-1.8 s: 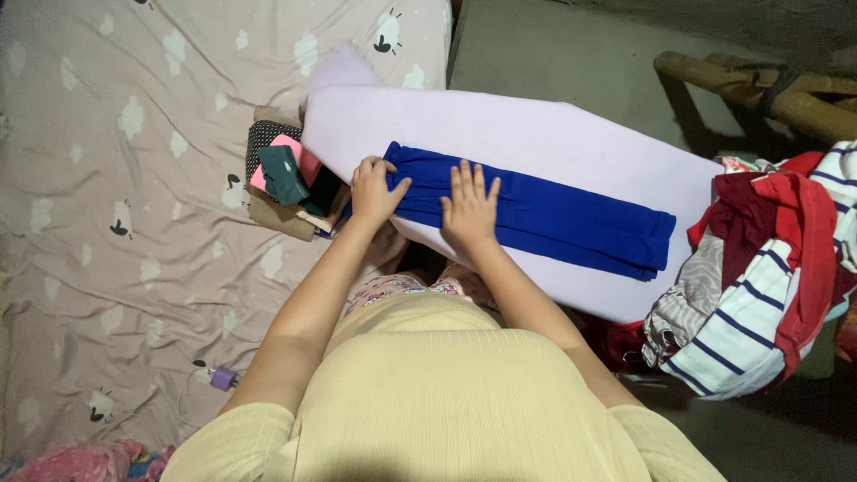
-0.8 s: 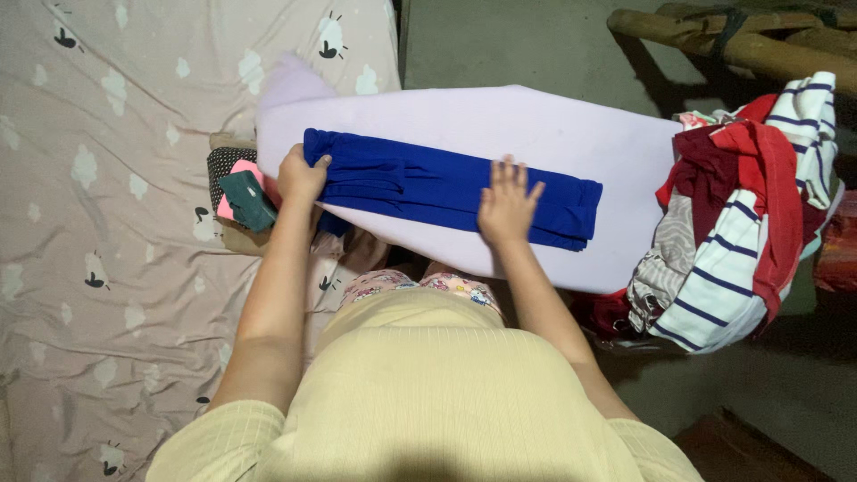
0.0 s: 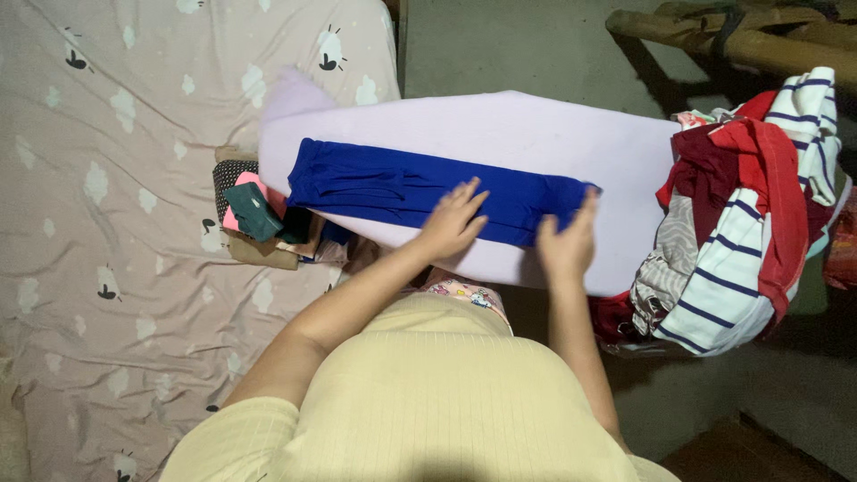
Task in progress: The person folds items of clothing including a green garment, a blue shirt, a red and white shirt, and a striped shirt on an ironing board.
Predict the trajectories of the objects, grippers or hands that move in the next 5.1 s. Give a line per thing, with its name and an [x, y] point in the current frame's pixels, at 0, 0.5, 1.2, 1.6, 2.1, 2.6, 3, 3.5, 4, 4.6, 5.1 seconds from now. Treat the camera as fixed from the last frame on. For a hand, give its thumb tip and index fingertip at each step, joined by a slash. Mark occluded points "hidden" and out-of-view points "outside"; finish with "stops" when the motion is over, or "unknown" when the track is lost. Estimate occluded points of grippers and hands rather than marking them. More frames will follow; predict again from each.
blue shirt: [439, 191] [410, 179] [412, 177] [413, 179] [412, 184] [413, 183] [373, 182] [368, 186] [374, 185] [416, 181] [411, 174]
left hand: [482, 215]/[482, 189] [451, 190]/[445, 162] [451, 226]/[462, 166] [446, 229]/[463, 163] [446, 232]/[461, 166] [477, 201]/[462, 173] [420, 182]/[414, 167] [406, 215]/[416, 160] [398, 222]/[415, 156] [414, 211]/[405, 168] [390, 195]/[392, 189]
right hand: [546, 220]/[593, 191] [476, 190]/[487, 160] [470, 157]/[482, 127] [454, 225]/[466, 191] [485, 184]/[501, 155] [483, 215]/[514, 191] [425, 190]/[426, 161] [421, 173]/[424, 146] [416, 203]/[462, 140] [454, 195]/[471, 189] [402, 222]/[400, 198]

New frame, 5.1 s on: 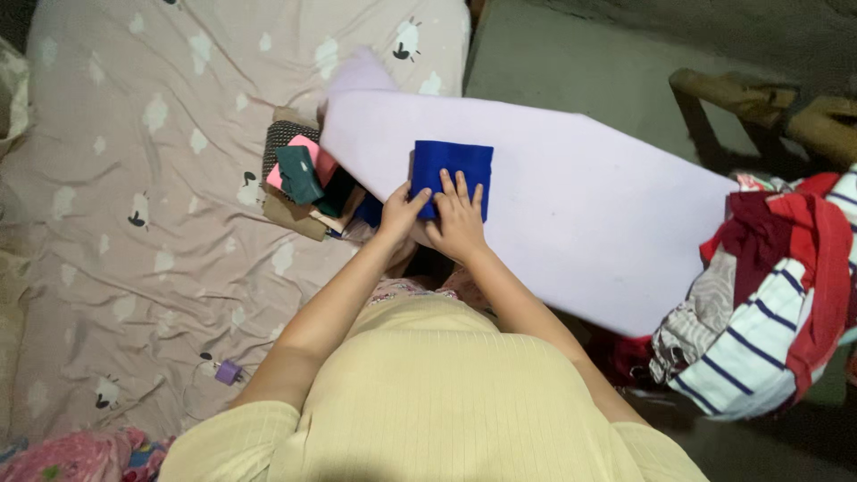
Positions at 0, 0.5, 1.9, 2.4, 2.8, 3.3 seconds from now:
blue shirt: [453, 174] [473, 167] [340, 247] [309, 240] stops
left hand: [423, 190]/[426, 184] [445, 186]/[428, 175] [325, 250]/[307, 239] [368, 213]/[351, 182] [455, 223]/[453, 191] [510, 264]/[522, 233]
right hand: [432, 220]/[435, 196] [444, 167]/[440, 141] [512, 195]/[521, 168] [502, 231]/[517, 203] [523, 280]/[535, 252] [676, 312]/[684, 306]

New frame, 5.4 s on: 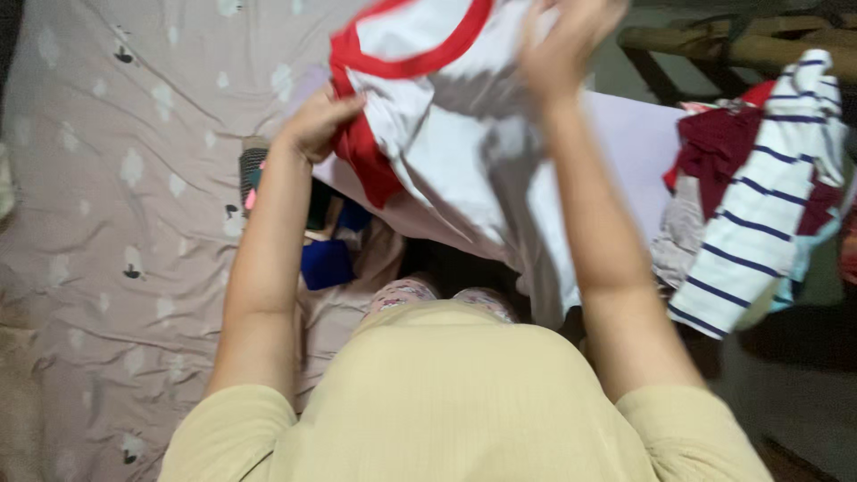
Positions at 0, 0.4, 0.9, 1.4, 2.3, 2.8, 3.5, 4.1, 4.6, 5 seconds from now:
red and white shirt: [462, 127] [436, 128] [470, 133] [468, 123] [468, 45] outside [483, 140] [482, 150] [467, 134] [468, 125]
left hand: [368, 99]/[380, 72] [282, 67]/[282, 15] [260, 79]/[249, 19] [358, 130]/[361, 102] outside unknown
right hand: [496, 46]/[525, 7] [488, 228]/[493, 195] [668, 205]/[653, 165] [559, 151]/[560, 134] [622, 47]/[629, 28] outside [633, 228]/[630, 215] [637, 181]/[640, 164] [616, 156]/[642, 131] [645, 121]/[673, 101]

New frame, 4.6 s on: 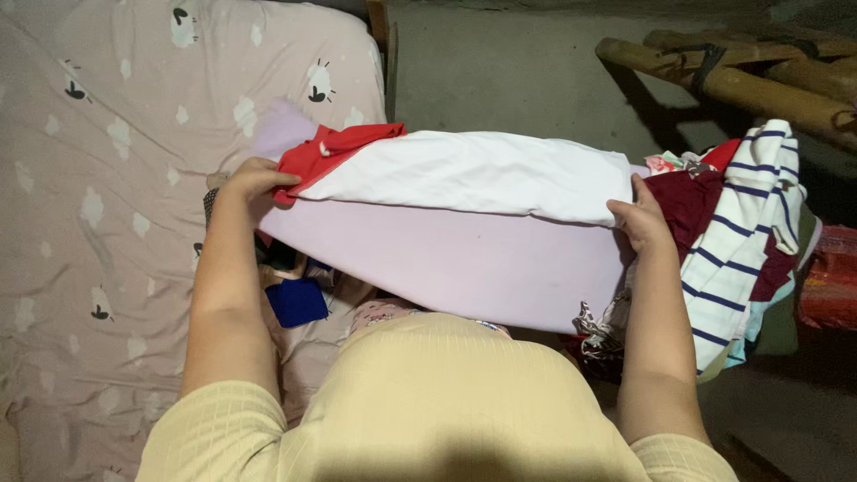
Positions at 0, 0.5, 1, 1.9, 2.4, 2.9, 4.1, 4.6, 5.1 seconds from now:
red and white shirt: [458, 174] [459, 164] [478, 55] [462, 169] [479, 177] [487, 179] [485, 180] stops
left hand: [298, 173]/[295, 175] [281, 141]/[287, 145] outside [274, 202]/[274, 208] [416, 211]/[420, 191] [443, 237]/[445, 177] [439, 237]/[433, 178] [369, 195]/[349, 171] [358, 164]/[342, 148]
right hand: [609, 204]/[633, 178] [636, 167]/[663, 148] [793, 68]/[831, 37] [619, 249]/[645, 236] [453, 221]/[454, 193] [540, 219]/[550, 192] [441, 215]/[450, 183] [399, 199]/[391, 173] [422, 151]/[434, 119]

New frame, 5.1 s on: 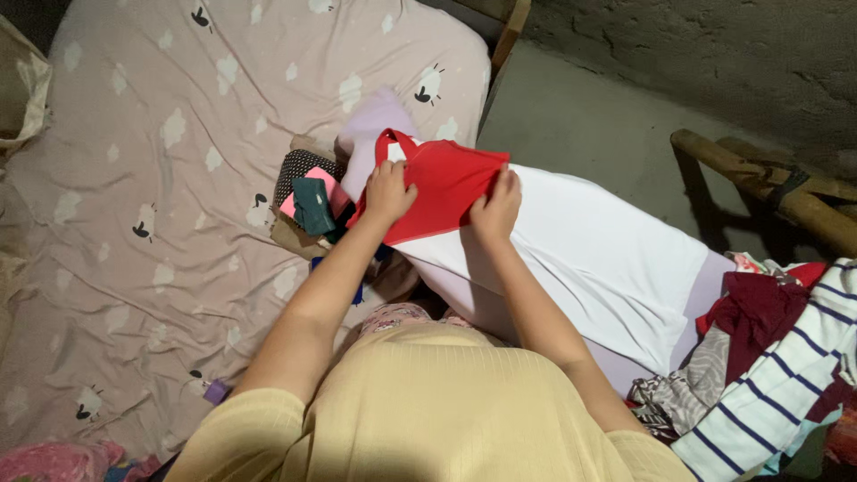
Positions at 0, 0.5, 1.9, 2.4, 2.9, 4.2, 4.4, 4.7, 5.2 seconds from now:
red and white shirt: [533, 248] [546, 253] [533, 239] [535, 241] [533, 240] [536, 238] [530, 238] [515, 242] [524, 241]
left hand: [414, 186]/[403, 164] [412, 175]/[410, 176] [380, 189]/[381, 174] [407, 205]/[395, 198] [388, 220]/[382, 208] [455, 199]/[451, 170] [489, 230]/[510, 212] [425, 150]/[414, 145] [399, 128]/[390, 120]
right hand: [484, 194]/[508, 167] [503, 202]/[530, 185] [467, 243]/[487, 222] [471, 235]/[492, 219] [463, 247]/[470, 232] [626, 290]/[649, 271] [660, 270]/[687, 254] [688, 238]/[697, 236] [698, 224]/[709, 218]

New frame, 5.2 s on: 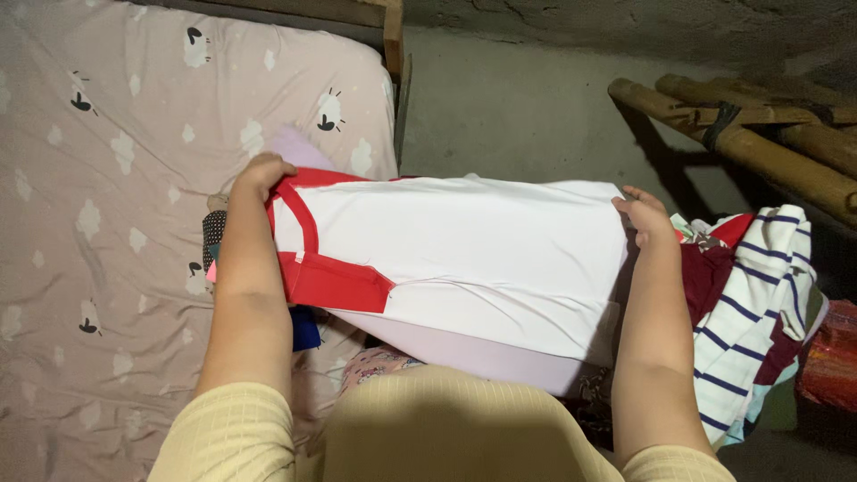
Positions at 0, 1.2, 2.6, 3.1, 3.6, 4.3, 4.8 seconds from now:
red and white shirt: [449, 257] [433, 271] [449, 279] [449, 283] [445, 284] [438, 277] [438, 281]
left hand: [295, 173]/[287, 166] [237, 255]/[234, 238] [414, 283]/[418, 252] [413, 284]/[419, 255] [413, 287]/[419, 257] [309, 232]/[296, 216] [286, 208]/[295, 209]
right hand: [612, 201]/[624, 190] [614, 323]/[635, 310] [506, 287]/[520, 259] [589, 297]/[611, 275] [498, 276]/[523, 252] [377, 235]/[386, 221] [369, 211]/[387, 186]

